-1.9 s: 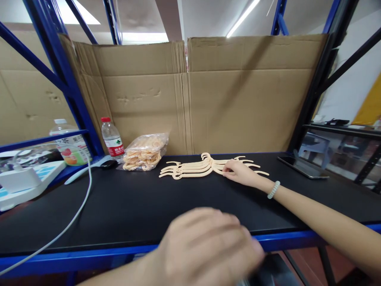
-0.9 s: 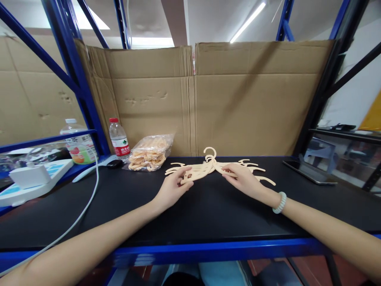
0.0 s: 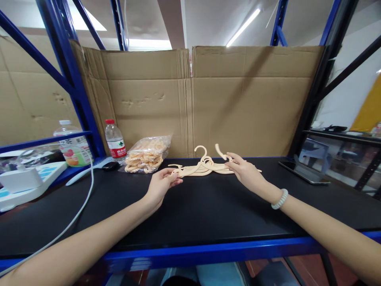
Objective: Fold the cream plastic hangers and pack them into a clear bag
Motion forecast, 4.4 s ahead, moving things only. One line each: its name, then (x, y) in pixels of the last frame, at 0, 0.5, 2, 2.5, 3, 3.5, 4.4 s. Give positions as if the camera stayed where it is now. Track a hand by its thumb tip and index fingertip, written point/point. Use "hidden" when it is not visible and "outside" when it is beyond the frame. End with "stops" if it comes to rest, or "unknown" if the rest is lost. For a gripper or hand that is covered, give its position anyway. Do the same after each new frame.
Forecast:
cream plastic folding hanger: (204, 163) (209, 167) (207, 190) (208, 193) (211, 196) (212, 197) (212, 194)
left hand: (178, 175)/(179, 172) (180, 174)/(179, 173) (199, 180)/(195, 178) (201, 180)/(197, 177) (203, 188)/(200, 183) (208, 216)/(214, 194) (206, 209)/(216, 189)
right hand: (235, 167)/(227, 168) (229, 165)/(228, 164) (209, 186)/(209, 190) (208, 188)/(209, 193) (211, 190)/(209, 178) (217, 194)/(213, 196) (216, 192)/(211, 192)

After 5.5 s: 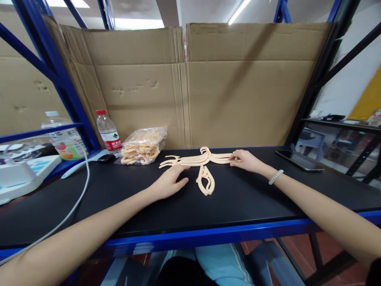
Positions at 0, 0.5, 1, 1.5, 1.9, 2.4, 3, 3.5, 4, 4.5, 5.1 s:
cream plastic folding hanger: (210, 159) (208, 158) (210, 147) (204, 155) (204, 156) (200, 154) (198, 153) (201, 154) (204, 170) stops
left hand: (187, 179)/(191, 169) (187, 179)/(191, 172) (183, 170)/(184, 168) (187, 171)/(182, 157) (185, 169)/(186, 164) (183, 166)/(183, 163) (183, 166)/(182, 162) (181, 163)/(178, 158) (193, 170)/(189, 169) (193, 170)/(190, 168) (195, 171)/(192, 168)
right hand: (232, 163)/(231, 162) (227, 162)/(228, 163) (231, 154)/(232, 154) (227, 158)/(226, 158) (227, 157)/(225, 158) (237, 154)/(231, 154) (231, 155)/(222, 156) (228, 155)/(225, 149) (214, 166)/(213, 161) (210, 173)/(200, 170) (212, 171)/(201, 169)

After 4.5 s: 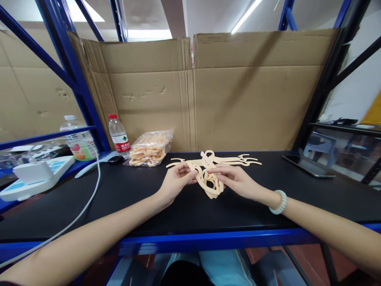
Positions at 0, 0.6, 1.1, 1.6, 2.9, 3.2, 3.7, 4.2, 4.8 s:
cream plastic folding hanger: (212, 187) (212, 187) (212, 187) (212, 187) (206, 179) (205, 179) stops
cream plastic folding hanger: (209, 178) (210, 176) (210, 188) (219, 179) stops
left hand: (199, 173)/(196, 171) (201, 174)/(198, 170) (204, 174)/(203, 177) (206, 179)/(207, 166) (204, 202)/(215, 188) (204, 193)/(216, 186) (201, 187)/(207, 174) (191, 178)/(195, 173) (188, 181)/(193, 178)
right hand: (216, 176)/(206, 173) (218, 175)/(207, 172) (213, 187)/(203, 178) (223, 169)/(214, 163) (228, 194)/(213, 183) (225, 193)/(211, 181) (227, 179)/(217, 174) (241, 162)/(231, 162) (239, 165)/(235, 162)

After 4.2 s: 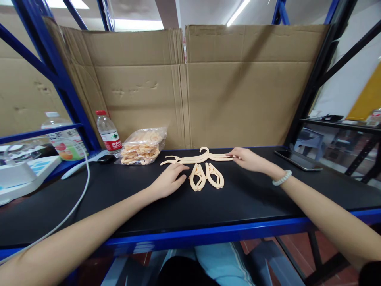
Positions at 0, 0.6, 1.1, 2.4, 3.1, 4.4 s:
cream plastic folding hanger: (208, 156) (208, 156) (208, 158) (201, 154) (196, 153) (204, 178)
left hand: (185, 175)/(190, 170) (182, 178)/(188, 175) (183, 179)/(188, 176) (188, 173)/(190, 168) (187, 170)/(188, 165) (196, 174)/(192, 174)
right hand: (235, 158)/(225, 158) (233, 162)/(229, 158) (229, 160)/(229, 163) (228, 155)/(226, 157) (228, 156)/(221, 153) (212, 176)/(203, 173)

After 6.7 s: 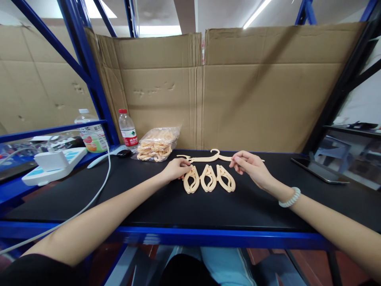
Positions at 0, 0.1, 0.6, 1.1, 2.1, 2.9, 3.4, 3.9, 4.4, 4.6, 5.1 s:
cream plastic folding hanger: (226, 179) (226, 179) (226, 175) (231, 170) stops
cream plastic folding hanger: (191, 180) (191, 180) (195, 174) (201, 168) (201, 173) stops
cream plastic folding hanger: (218, 157) (218, 157) (218, 157) (218, 157) (219, 157) (222, 143) (212, 153) (212, 153) (211, 153) (209, 153) (218, 157)
left hand: (194, 170)/(192, 167) (196, 174)/(195, 168) (210, 205)/(205, 175) (217, 195)/(209, 170) (193, 168)/(194, 167) (192, 158)/(188, 156) (202, 165)/(201, 159) (199, 164)/(198, 162) (198, 165)/(198, 163) (198, 164)/(197, 162) (197, 157)/(191, 153)
right hand: (234, 158)/(233, 161) (233, 160)/(232, 164) (220, 201)/(212, 176) (221, 191)/(216, 170) (240, 161)/(238, 162) (243, 154)/(243, 156) (238, 159)/(235, 161) (242, 156)/(240, 158) (246, 155)/(240, 155) (244, 158)/(232, 155) (244, 152)/(241, 147)

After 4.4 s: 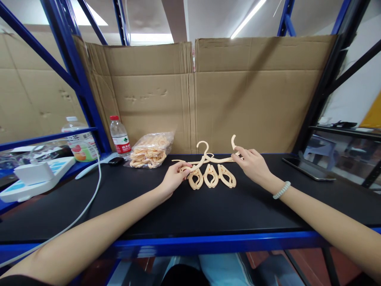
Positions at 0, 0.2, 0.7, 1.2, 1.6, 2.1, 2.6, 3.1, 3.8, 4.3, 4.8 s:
cream plastic folding hanger: (205, 157) (204, 157) (212, 162) (211, 176) (213, 184) (203, 180) (180, 178) stops
cream plastic folding hanger: (212, 160) (212, 160) (212, 160) (212, 160) (212, 160) (212, 160) (212, 160) (212, 160) (212, 160) (213, 160) (214, 152)
left hand: (193, 170)/(192, 168) (192, 170)/(192, 167) (191, 163)/(185, 158) (203, 172)/(200, 170) (205, 175)/(204, 170) (199, 163)/(197, 170) (184, 166)/(179, 173) (183, 167)/(180, 172) (173, 175)/(171, 177) (174, 169)/(175, 173) (182, 163)/(181, 163)
right hand: (239, 158)/(233, 158) (237, 161)/(226, 159) (237, 155)/(234, 150) (221, 176)/(218, 172) (218, 180)/(208, 181) (221, 179)/(211, 176) (228, 162)/(223, 166) (230, 159)/(227, 163) (241, 158)/(237, 158) (234, 164)/(230, 163) (236, 159)/(236, 161)

